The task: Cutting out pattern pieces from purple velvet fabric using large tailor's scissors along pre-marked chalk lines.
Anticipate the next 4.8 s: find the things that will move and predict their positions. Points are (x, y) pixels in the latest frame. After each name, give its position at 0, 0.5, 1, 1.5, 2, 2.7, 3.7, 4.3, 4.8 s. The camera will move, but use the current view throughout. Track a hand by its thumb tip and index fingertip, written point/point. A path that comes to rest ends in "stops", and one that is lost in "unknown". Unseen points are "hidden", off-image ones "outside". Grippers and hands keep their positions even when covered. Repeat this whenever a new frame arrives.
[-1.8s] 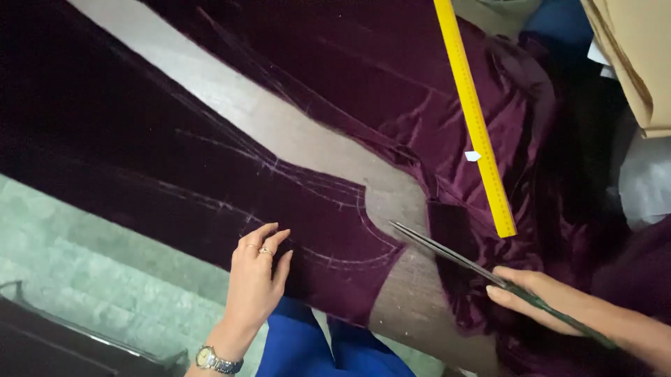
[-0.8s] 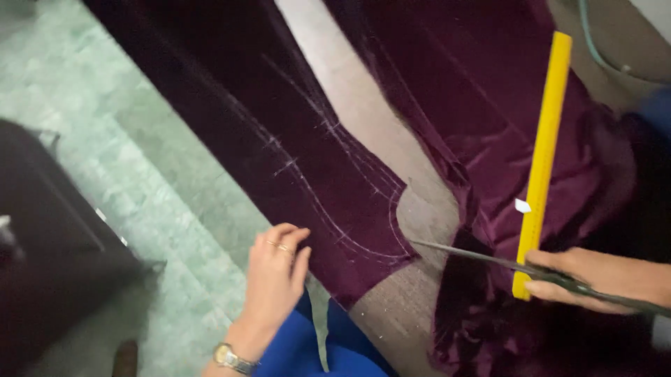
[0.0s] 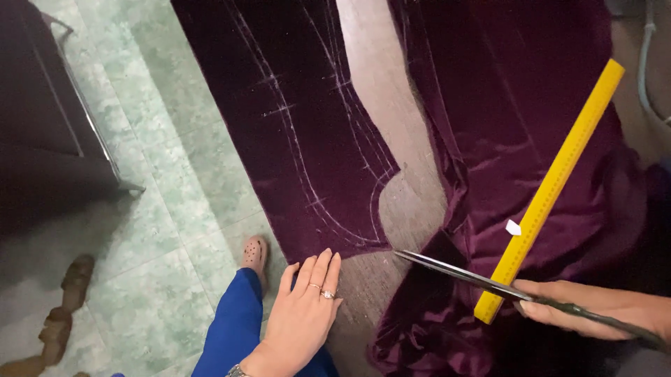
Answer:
large green-handled tailor's scissors: (519, 294) (507, 274) (505, 266) (508, 270) (507, 270) (509, 273) stops
left hand: (340, 297)/(338, 257) (342, 295)/(338, 255) (342, 282)/(354, 254) (348, 254)/(361, 243) (365, 256)/(377, 243) (373, 244)/(367, 254) (366, 255)/(370, 243) (355, 247)/(366, 235) (354, 257)/(367, 243)
right hand: (520, 312)/(488, 312) (509, 291)/(513, 303) (508, 284)/(519, 286) (519, 286)/(526, 295) (516, 289)/(524, 294) (515, 290)/(524, 295) (510, 294)/(517, 300) stops

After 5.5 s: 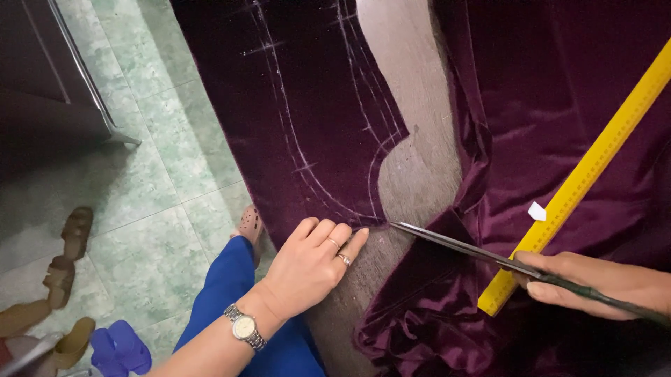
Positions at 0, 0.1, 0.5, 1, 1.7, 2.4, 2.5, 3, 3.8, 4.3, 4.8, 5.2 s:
large green-handled tailor's scissors: (522, 268) (522, 268) (522, 269) (523, 266) (529, 269) (524, 273) (523, 271) (501, 254) (500, 251) (505, 259) (486, 259) (484, 268)
left hand: (344, 246)/(367, 230) (346, 245)/(369, 229) (350, 243)/(369, 227) (347, 246)/(367, 230) (352, 257)/(371, 238) (341, 248)/(355, 229) (335, 250)/(348, 230) (336, 250)/(349, 231) (331, 251)/(347, 231) (329, 250)/(345, 233) (333, 251)/(343, 238) (331, 253)/(341, 240)
right hand: (527, 291)/(538, 297) (527, 292)/(536, 298) (526, 292)/(533, 298) (530, 284)/(534, 297) (540, 289)/(541, 304) (528, 289)/(524, 306) (528, 290)/(532, 302) (502, 275)/(517, 284) (495, 271)/(524, 272) (502, 278)/(524, 288) (477, 279)/(502, 282) (472, 286)/(497, 296)

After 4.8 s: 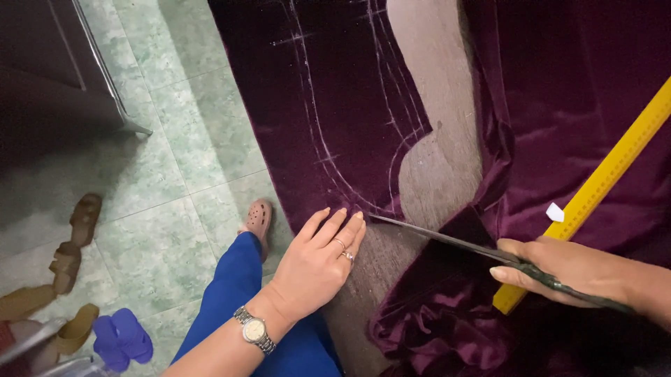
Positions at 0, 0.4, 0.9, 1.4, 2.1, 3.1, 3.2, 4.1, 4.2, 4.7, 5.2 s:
large green-handled tailor's scissors: (503, 257) (501, 265) (494, 278) (480, 275) (466, 286) (437, 295) (431, 292) (411, 286) (408, 284) (408, 287) (387, 276)
left hand: (354, 241)/(364, 229) (352, 243)/(362, 230) (315, 231)/(329, 211) (317, 227)/(330, 208) (310, 230)/(326, 208) (283, 186)/(301, 165) (279, 182)/(297, 166) (274, 186)/(297, 168) (274, 185)/(298, 167) (279, 195)/(297, 165) (246, 144)/(269, 120)
right hand: (494, 276)/(518, 280) (489, 282)/(514, 293) (481, 292)/(503, 308) (469, 293)/(493, 306) (451, 301)/(472, 317) (419, 304)/(443, 325) (413, 300)/(436, 321) (394, 294)/(417, 314) (391, 291)/(414, 314) (389, 294)/(415, 319) (367, 280)/(390, 305)

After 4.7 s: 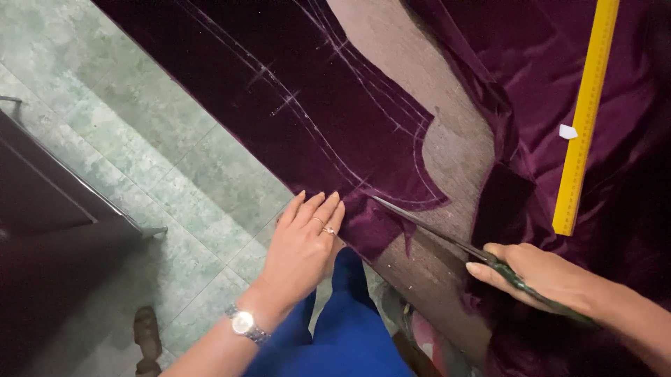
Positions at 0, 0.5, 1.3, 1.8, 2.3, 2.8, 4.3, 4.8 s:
large green-handled tailor's scissors: (482, 256) (461, 255) (433, 260) (430, 267) (399, 256) (401, 260) (371, 215) (361, 199)
left hand: (342, 235)/(345, 204) (295, 207)/(305, 180) (291, 205)/(302, 180) (285, 206)/(300, 179) (269, 197)/(287, 184) (266, 193)/(291, 177) (224, 130)/(243, 102) (224, 129)/(244, 102)
right hand: (469, 269)/(502, 279) (447, 267)/(476, 278) (418, 266)/(440, 286) (414, 274)/(437, 292) (381, 260)/(397, 284) (385, 264)/(413, 282) (354, 219)/(380, 237) (342, 203)/(366, 224)

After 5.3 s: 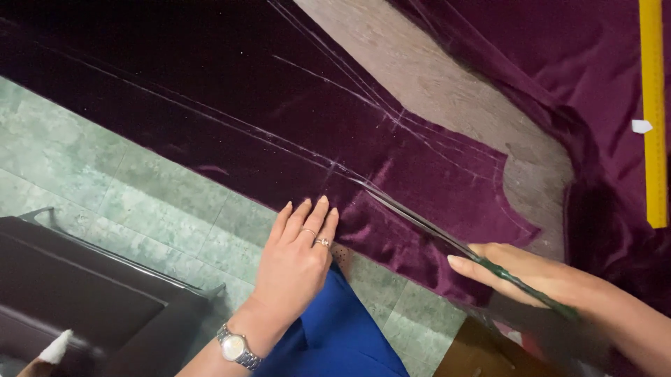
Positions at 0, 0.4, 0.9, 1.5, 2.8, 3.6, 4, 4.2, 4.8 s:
large green-handled tailor's scissors: (468, 252) (460, 243) (445, 227) (444, 232) (399, 202) (377, 190) (370, 187) (368, 186) (341, 170)
left hand: (324, 241)/(336, 211) (323, 241)/(332, 210) (318, 238)/(329, 208) (312, 239)/(326, 209) (236, 197)/(242, 167) (230, 196)/(236, 174) (225, 195)/(232, 181) (211, 192)/(210, 157) (136, 142)/(133, 116)
right hand: (449, 262)/(488, 270) (445, 254)/(489, 259) (431, 242)/(466, 248) (428, 246)/(460, 254) (385, 214)/(417, 215) (365, 202)/(394, 211) (355, 199)/(391, 207) (356, 200)/(388, 202) (327, 183)/(363, 188)

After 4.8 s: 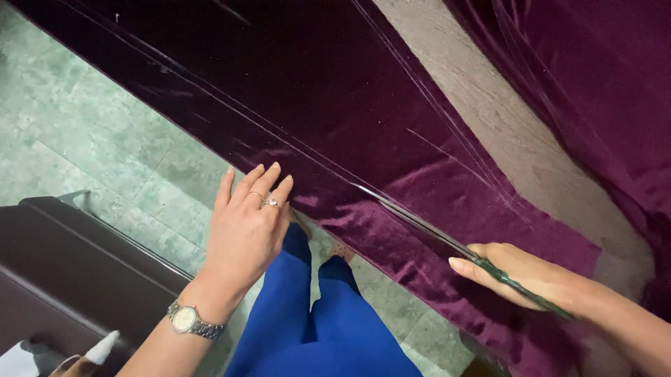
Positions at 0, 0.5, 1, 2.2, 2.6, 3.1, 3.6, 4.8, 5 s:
large green-handled tailor's scissors: (467, 252) (449, 241) (440, 237) (387, 204) (388, 200) (386, 204) (343, 174) (331, 167) (333, 170)
left hand: (289, 203)/(290, 179) (284, 203)/(288, 177) (280, 209)/(286, 176) (199, 146)/(204, 122) (198, 147)/(199, 119) (191, 151)/(194, 115) (161, 109)/(162, 88) (156, 121)/(160, 86) (156, 122)/(157, 84)
right hand: (453, 264)/(488, 275) (432, 252)/(467, 261) (422, 250)/(463, 254) (369, 213)/(407, 223) (370, 212)/(410, 215) (374, 225)/(404, 222) (322, 185)/(328, 205) (315, 177)/(345, 186) (318, 182)/(346, 183)

